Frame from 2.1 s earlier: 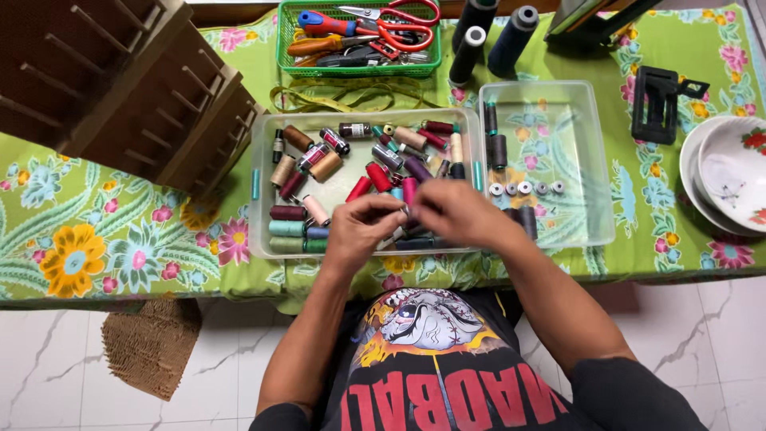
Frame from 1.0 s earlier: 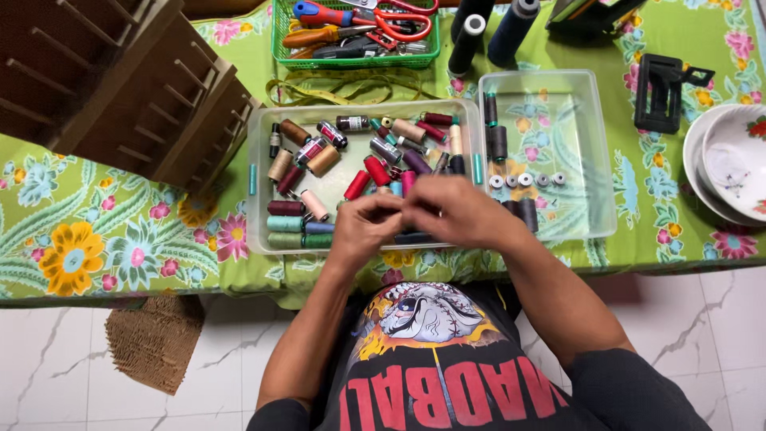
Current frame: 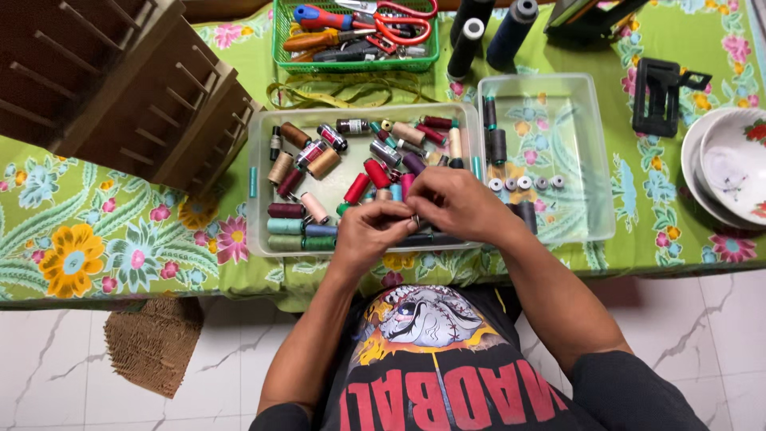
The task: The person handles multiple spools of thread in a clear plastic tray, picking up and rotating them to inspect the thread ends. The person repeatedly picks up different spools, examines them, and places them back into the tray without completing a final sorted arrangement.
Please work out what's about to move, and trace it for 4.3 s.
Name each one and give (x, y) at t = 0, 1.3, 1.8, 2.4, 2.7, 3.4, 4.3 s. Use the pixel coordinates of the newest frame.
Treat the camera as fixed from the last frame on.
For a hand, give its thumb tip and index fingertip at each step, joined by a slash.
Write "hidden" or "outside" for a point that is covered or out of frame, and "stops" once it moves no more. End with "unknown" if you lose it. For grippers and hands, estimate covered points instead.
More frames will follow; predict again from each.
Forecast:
small metal bobbin: (414, 220) (414, 219) (401, 206) stops
right hand: (412, 207)/(416, 200) (413, 207)/(415, 198) (411, 224)/(413, 217) (411, 213)/(417, 207) (414, 208)/(416, 204) (410, 220)/(413, 212) (410, 205)/(416, 199)

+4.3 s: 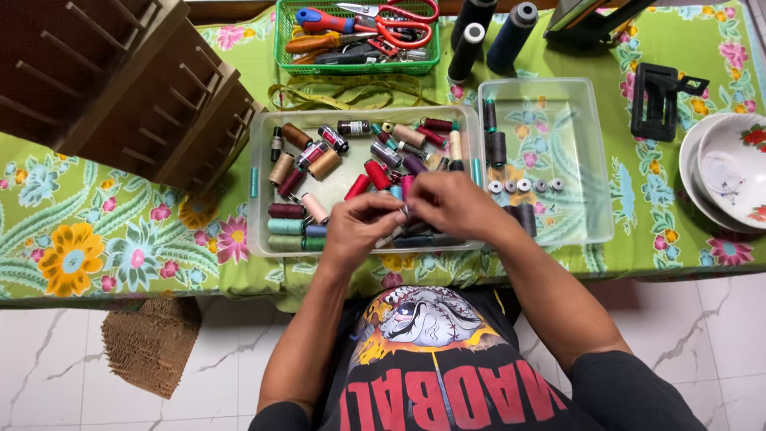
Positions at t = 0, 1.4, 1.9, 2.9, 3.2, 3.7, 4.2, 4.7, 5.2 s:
right hand: (410, 208)/(416, 202) (409, 219)/(414, 210) (412, 209)/(415, 204) (414, 206)/(418, 201) (415, 206)/(419, 202) (414, 223)/(417, 215) (415, 208)/(420, 203) (411, 223)/(415, 215) (416, 209)/(417, 206)

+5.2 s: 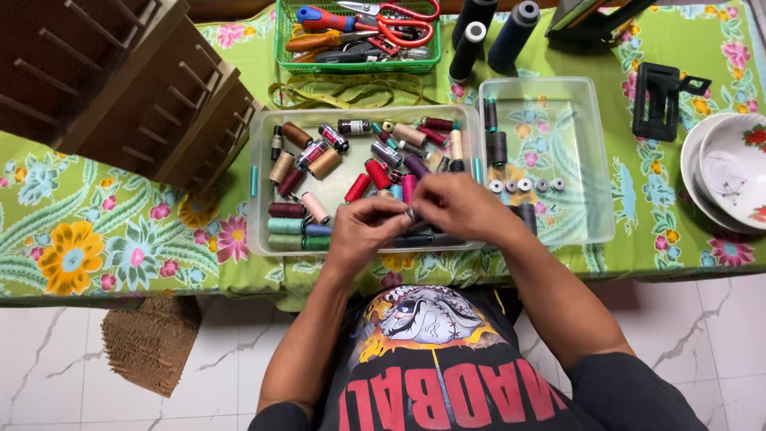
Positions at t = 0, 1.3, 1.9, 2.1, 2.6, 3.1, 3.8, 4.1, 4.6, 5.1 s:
right hand: (416, 209)/(417, 206) (418, 212)/(421, 207) (417, 206)/(420, 202) (415, 222)/(417, 214) (418, 210)/(421, 204) (413, 217)/(414, 211) (414, 214)/(416, 207) (416, 208)/(419, 202) (415, 226)/(417, 219) (421, 213)/(422, 207)

